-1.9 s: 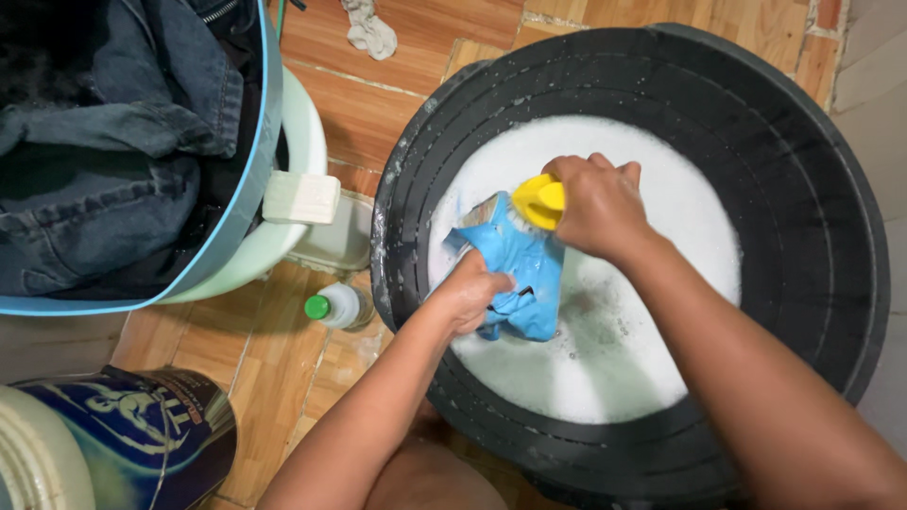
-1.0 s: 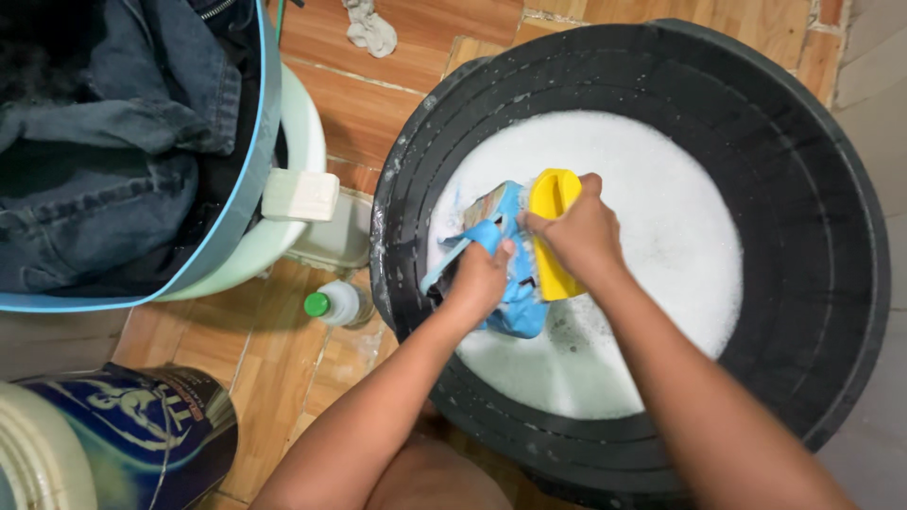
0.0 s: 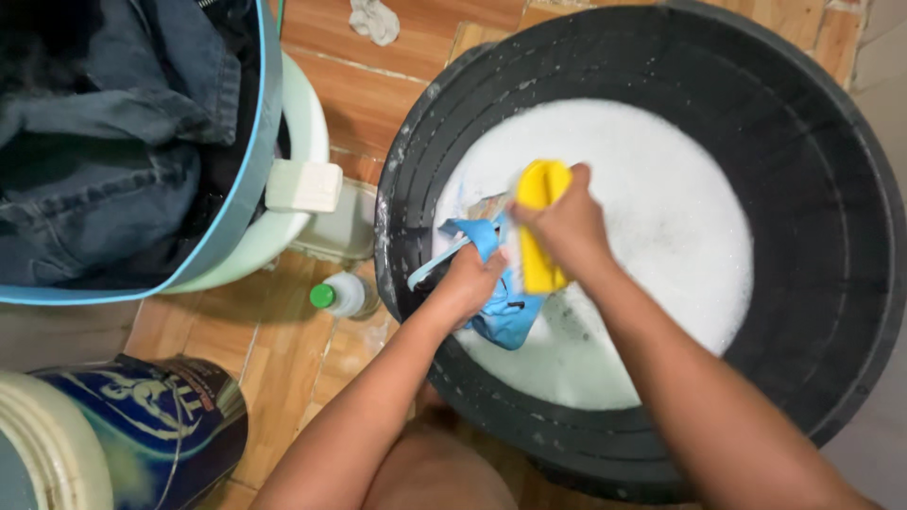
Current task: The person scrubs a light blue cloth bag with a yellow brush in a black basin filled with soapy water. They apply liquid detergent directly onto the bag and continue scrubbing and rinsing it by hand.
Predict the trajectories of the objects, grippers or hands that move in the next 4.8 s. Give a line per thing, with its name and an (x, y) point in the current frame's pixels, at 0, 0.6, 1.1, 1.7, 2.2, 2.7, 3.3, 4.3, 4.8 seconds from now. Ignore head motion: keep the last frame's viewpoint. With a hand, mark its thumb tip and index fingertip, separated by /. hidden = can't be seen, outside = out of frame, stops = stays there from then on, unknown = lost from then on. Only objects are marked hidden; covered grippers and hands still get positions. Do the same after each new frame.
light blue cloth bag with cartoon print: (499, 280) (485, 298) (499, 291) (505, 284) (486, 294) (494, 268) (486, 264) (512, 291) (494, 269)
yellow scrub brush with orange bristles: (541, 227) (514, 258) (549, 218) (558, 206) (523, 234) (569, 217) (549, 236) (612, 237) (518, 284)
left hand: (504, 256)/(505, 241) (484, 290)/(502, 242) (485, 283)/(510, 237) (486, 283)/(509, 238) (480, 281)/(498, 232) (482, 235)/(481, 233) (476, 230)/(482, 231) (495, 295)/(506, 266) (481, 264)/(485, 247)
right hand: (513, 210)/(570, 179) (525, 284)/(492, 241) (544, 241)/(511, 213) (540, 225)/(526, 198) (529, 254)/(486, 236) (558, 236)/(540, 220) (543, 248)/(510, 226) (597, 255)/(604, 199) (518, 294)/(495, 260)

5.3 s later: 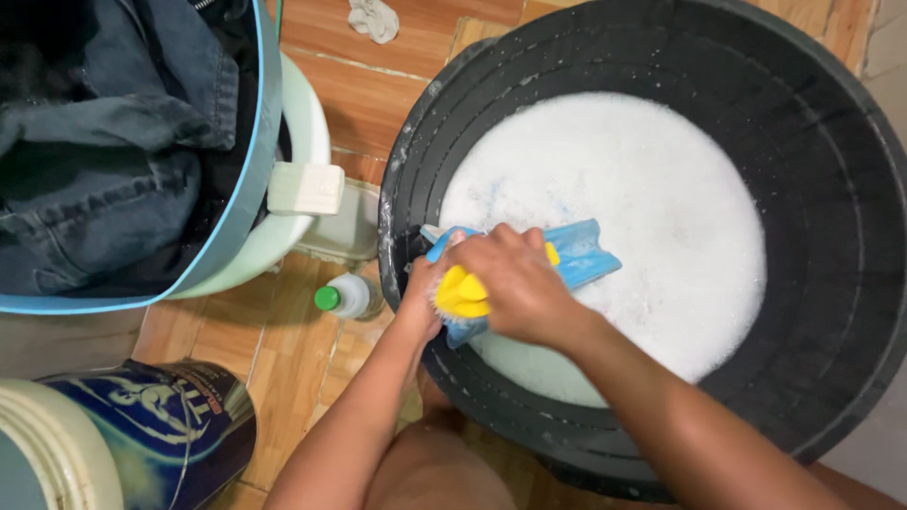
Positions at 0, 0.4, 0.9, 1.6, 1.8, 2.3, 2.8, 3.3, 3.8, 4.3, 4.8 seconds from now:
light blue cloth bag with cartoon print: (527, 272) (487, 282) (511, 267) (501, 285) (513, 284) (508, 271) (542, 249) (540, 259) (528, 250) (529, 256) (535, 256)
yellow scrub brush with orange bristles: (489, 280) (517, 272) (666, 287) (558, 269) (574, 278) (548, 274) (659, 268) (677, 264) (652, 227) (488, 280) (502, 276)
left hand: (458, 242)/(470, 257) (460, 228)/(469, 260) (462, 227)/(482, 233) (458, 219)/(479, 226) (485, 246)/(489, 242) (468, 244)/(471, 251) (526, 224)/(525, 218) (430, 316)/(462, 274) (471, 247)/(463, 242) (460, 255)/(460, 250) (467, 266)/(452, 249)
right hand: (493, 297)/(465, 264) (505, 287)/(491, 253) (681, 275)/(713, 269) (518, 269)/(571, 241) (541, 262)/(596, 263) (523, 274)/(577, 263) (639, 264)/(691, 270) (652, 267)/(690, 266) (620, 236)/(672, 229) (476, 304)/(510, 257) (488, 308)/(512, 255)

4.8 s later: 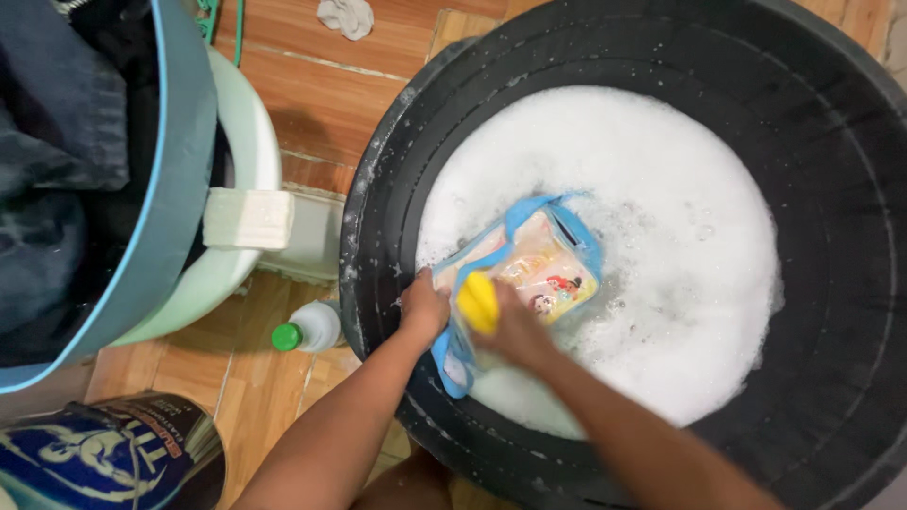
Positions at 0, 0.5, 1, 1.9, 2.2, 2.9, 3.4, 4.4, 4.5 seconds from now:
light blue cloth bag with cartoon print: (522, 276) (523, 253) (518, 165) (517, 210) (499, 216) (499, 216) (490, 266) (538, 271) (541, 265)
yellow scrub brush with orange bristles: (479, 312) (498, 321) (669, 369) stops
small red and blue sachet: hidden hidden hidden (547, 296) (511, 277) (297, 296) (251, 344) stops
left hand: (446, 287)/(430, 268) (461, 258)/(438, 247) (460, 76)/(458, 71) (486, 282)/(480, 296) (499, 282)/(503, 265) (314, 339)/(303, 309) (427, 324)/(407, 297) (539, 384)/(543, 331) (518, 355)/(499, 327)
right hand: (469, 335)/(495, 275) (510, 305)/(521, 270) (534, 253)/(562, 231) (547, 283)/(540, 295) (497, 285)/(498, 286) (444, 284)/(454, 283) (460, 403)/(446, 331) (490, 311)/(532, 270) (528, 285)/(543, 263)

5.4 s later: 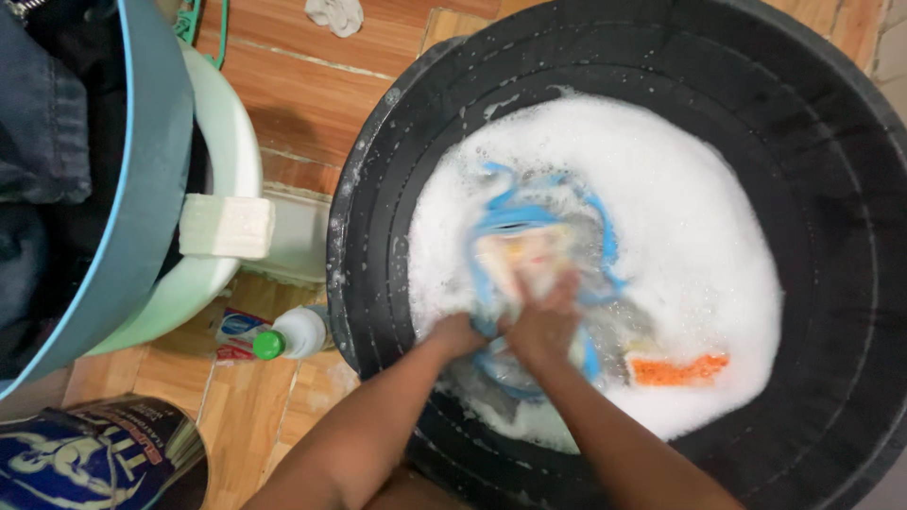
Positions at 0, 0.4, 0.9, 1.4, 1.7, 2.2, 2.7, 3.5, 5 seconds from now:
light blue cloth bag with cartoon print: (536, 276) (493, 304) (508, 307) (522, 345) (517, 318) (519, 233) (535, 196) (536, 188) (536, 206)
left hand: (487, 334)/(474, 328) (472, 263)/(459, 229) (505, 253)/(505, 235) (503, 241)/(496, 261) (484, 244)/(479, 244) (480, 234)/(448, 217) (515, 241)/(504, 219) (512, 228)/(505, 211) (499, 258)/(500, 229)
right hand: (511, 314)/(526, 275) (523, 262)/(522, 253) (519, 242)/(529, 226) (498, 257)/(501, 255) (488, 280)/(486, 273) (502, 267)/(527, 250) (527, 241)/(547, 226) (527, 234)/(532, 245) (509, 248)/(525, 229)

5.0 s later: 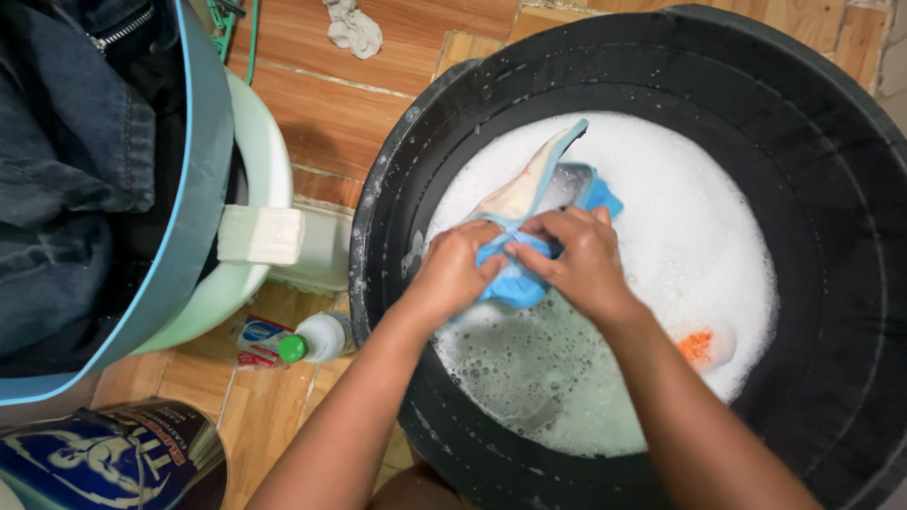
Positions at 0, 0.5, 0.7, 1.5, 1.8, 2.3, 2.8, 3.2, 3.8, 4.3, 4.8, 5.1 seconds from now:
light blue cloth bag with cartoon print: (539, 213) (539, 226) (532, 223) (533, 277) (526, 267) (513, 262) (508, 252) (511, 255) (528, 251) (515, 260) (500, 282) (523, 320)
left hand: (504, 261)/(505, 234) (511, 258)/(501, 253) (517, 261)/(506, 258) (497, 276)/(505, 256) (494, 263)/(502, 230) (529, 278)/(528, 267) (526, 262)/(523, 255) (524, 275)/(526, 267) (489, 258)/(487, 251) (502, 237)/(496, 205) (491, 251)/(485, 253) (495, 279)/(495, 276)
right hand: (514, 252)/(528, 234) (524, 252)/(531, 257) (568, 238)/(574, 243) (604, 212)/(608, 214) (583, 228)/(581, 234) (565, 259)/(568, 261) (554, 255)/(557, 258) (556, 251)/(562, 249) (547, 232)/(556, 232) (522, 233)/(521, 222) (524, 261)/(527, 260) (513, 266)/(516, 283)

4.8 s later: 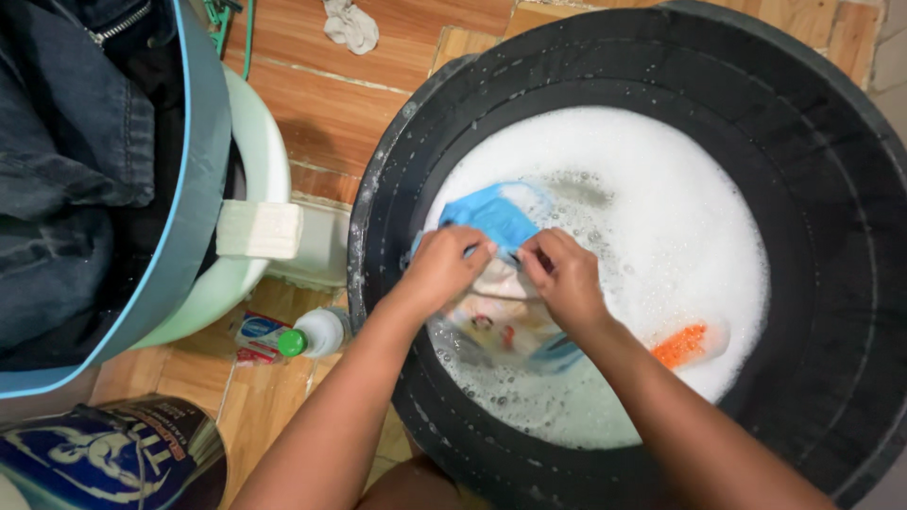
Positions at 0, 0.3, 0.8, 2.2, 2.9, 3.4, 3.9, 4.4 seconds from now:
light blue cloth bag with cartoon print: (499, 280) (521, 319) (495, 240) (532, 270) (518, 288) (528, 297) (526, 301) (535, 284)
left hand: (490, 250)/(485, 252) (494, 278)/(493, 275) (495, 247)/(497, 253) (504, 255)/(501, 251) (496, 257)/(485, 253) (492, 262)/(481, 268) (504, 263)/(488, 275) (486, 276)/(494, 257)
right hand: (523, 260)/(526, 259) (513, 265)/(515, 282) (520, 254)/(522, 258) (508, 258)/(510, 266) (501, 272)/(507, 270) (525, 262)/(527, 260) (503, 281)/(505, 278) (536, 270)/(532, 261)

